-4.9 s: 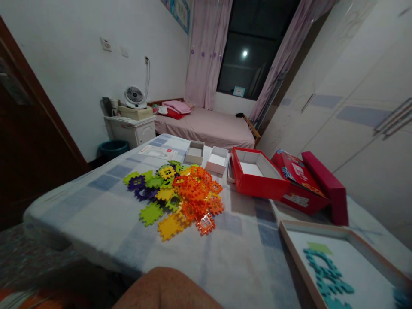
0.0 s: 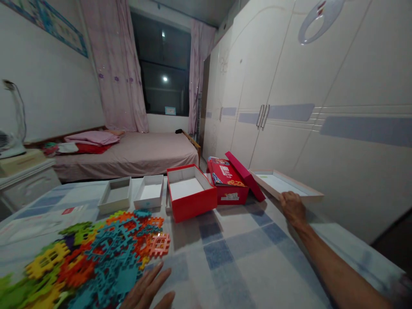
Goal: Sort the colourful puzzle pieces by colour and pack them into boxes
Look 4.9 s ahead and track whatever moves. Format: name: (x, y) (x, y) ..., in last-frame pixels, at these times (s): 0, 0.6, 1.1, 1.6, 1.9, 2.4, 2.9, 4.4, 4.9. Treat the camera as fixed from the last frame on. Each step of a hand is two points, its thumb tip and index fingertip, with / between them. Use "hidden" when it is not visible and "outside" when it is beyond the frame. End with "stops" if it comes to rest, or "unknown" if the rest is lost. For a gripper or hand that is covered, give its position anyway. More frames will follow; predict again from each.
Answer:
shallow beige box lid: (286, 186) (264, 194) (255, 194) stops
open red box with white interior: (191, 193) (191, 193) (191, 193) (186, 185) (184, 183) (185, 180) stops
heap of colourful puzzle pieces: (97, 257) (93, 277) (89, 278) (84, 281) (80, 281) (75, 282) (96, 272) (128, 265) (141, 265)
right hand: (282, 195)/(281, 201) (263, 209)/(260, 198) (183, 244)/(174, 227) (182, 193)/(184, 191) (178, 200)/(173, 187) (171, 225)/(170, 203) outside/(115, 285) (189, 261)/(187, 238) (190, 260)/(187, 233)

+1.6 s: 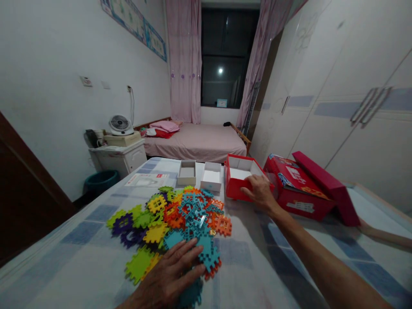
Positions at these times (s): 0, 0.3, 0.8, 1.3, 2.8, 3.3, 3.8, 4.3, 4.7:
heap of colourful puzzle pieces: (173, 227) (173, 226) (175, 226) (184, 225) (201, 230) (212, 235) (221, 241) (212, 234) (221, 236)
left hand: outside/(204, 269) outside/(205, 268) (177, 274)/(182, 238) (160, 213)/(153, 201) (179, 198)/(176, 188) (207, 208)/(213, 195) (227, 202)/(226, 193) (192, 192)/(191, 189) (223, 204)/(217, 192)
right hand: (243, 185)/(244, 183) (240, 191)/(237, 177) (234, 212)/(235, 192) (198, 303)/(197, 241) (249, 252)/(246, 230) (252, 252)/(249, 225) (261, 254)/(256, 225) (264, 249)/(258, 224) (263, 248)/(258, 224)

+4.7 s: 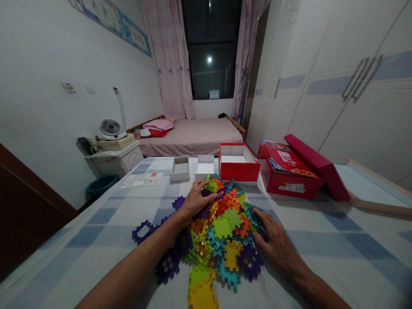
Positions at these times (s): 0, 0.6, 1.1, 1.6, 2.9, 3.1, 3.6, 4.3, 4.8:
heap of colourful puzzle pieces: (216, 225) (225, 231) (217, 234) (233, 232) (242, 236) (233, 225) (234, 224) (230, 226) (230, 222)
yellow square puzzle piece: (203, 296) (203, 296) (203, 296) (203, 296) (217, 260) (216, 262) (215, 265) (214, 269) (214, 269)
purple window puzzle piece: (167, 267) (167, 267) (167, 271) (188, 254) stops
purple square puzzle piece: hidden hidden hidden hidden hidden hidden hidden (270, 241) (273, 251)
left hand: (216, 195)/(211, 184) (211, 216)/(207, 190) (184, 245)/(173, 210) (223, 212)/(220, 194) (246, 230)/(243, 199) (246, 300)/(262, 259) (248, 276)/(253, 234) (202, 191)/(202, 187) (217, 179)/(216, 173)
right hand: (257, 231)/(251, 209) (262, 228)/(256, 209) (261, 229)/(256, 209) (260, 230)/(257, 209) (262, 227)/(258, 210) (262, 228)/(258, 210) (263, 228)/(257, 211) (273, 248)/(267, 224) (264, 202)/(264, 191)

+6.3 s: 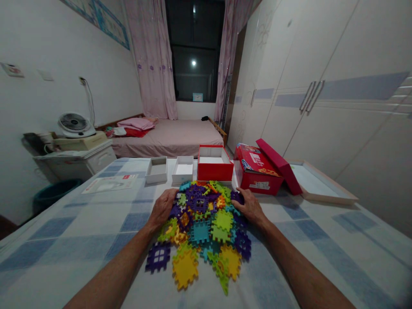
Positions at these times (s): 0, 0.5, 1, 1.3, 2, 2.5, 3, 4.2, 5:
small purple puzzle piece: (237, 197) (301, 203) (291, 205) stops
purple square puzzle piece: (243, 244) (243, 244) (243, 244) (247, 241) (248, 240) (283, 213) (312, 219) stops
left hand: (175, 192)/(183, 192) (175, 193)/(181, 194) (175, 194)/(182, 195) (175, 193)/(181, 196) (175, 192)/(182, 196) (176, 193)/(182, 196) (176, 191)/(182, 195) (183, 197)/(186, 196) (188, 202)/(189, 195)
right hand: (234, 199)/(235, 188) (293, 203)/(298, 199) (259, 227)/(255, 216) (243, 222)/(242, 217) (254, 229)/(251, 233) (282, 210)/(281, 205) (233, 204)/(232, 191) (213, 197)/(216, 200) (213, 197)/(216, 200)

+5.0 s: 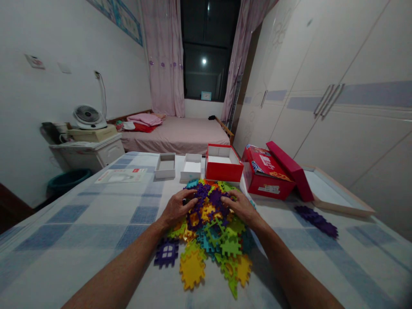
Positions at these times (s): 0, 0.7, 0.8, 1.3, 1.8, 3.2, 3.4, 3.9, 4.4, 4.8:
bunch of purple puzzle pieces: (212, 198) (207, 202) (206, 203) (211, 195) (292, 198) (302, 218) stops
purple frame puzzle pieces: hidden hidden hidden hidden (197, 191) (196, 194) (194, 194) (224, 185) (214, 188) (214, 191)
left hand: (197, 200)/(198, 193) (199, 203)/(203, 192) (199, 204)/(203, 192) (202, 200)/(203, 191) (193, 195)/(195, 193) (188, 195)/(194, 193) (186, 195)/(192, 191) (195, 201)/(199, 193) stops
right hand: (223, 197)/(225, 200) (213, 200)/(213, 198) (213, 202)/(214, 199) (217, 197)/(217, 195) (295, 198)/(296, 196) (198, 199)/(197, 192) (200, 192)/(199, 190) (226, 184)/(226, 186) (214, 192)/(212, 187) (214, 196)/(215, 197)

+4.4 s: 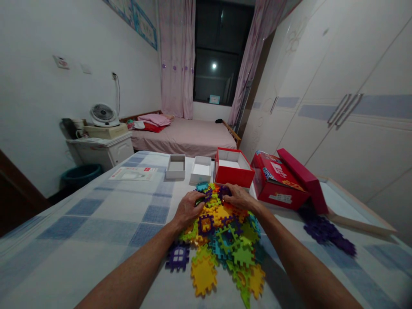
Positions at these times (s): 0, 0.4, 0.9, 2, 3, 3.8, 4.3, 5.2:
purple frame puzzle pieces: (225, 192) (225, 196) (231, 192) (231, 195) (222, 198) (303, 213) (291, 221) (291, 221)
left hand: (202, 203)/(206, 197) (202, 205)/(207, 196) (197, 194)/(201, 192) (202, 195)/(206, 194) (202, 195)/(206, 195) (195, 189)/(197, 189) (193, 190)/(197, 191) (194, 191)/(198, 195)
right hand: (225, 197)/(221, 191) (224, 201)/(225, 201) (228, 195)/(227, 199) (230, 195)/(230, 193) (224, 201)/(221, 198) (306, 214)/(302, 203) (252, 220)/(246, 212) (243, 225)/(237, 223)

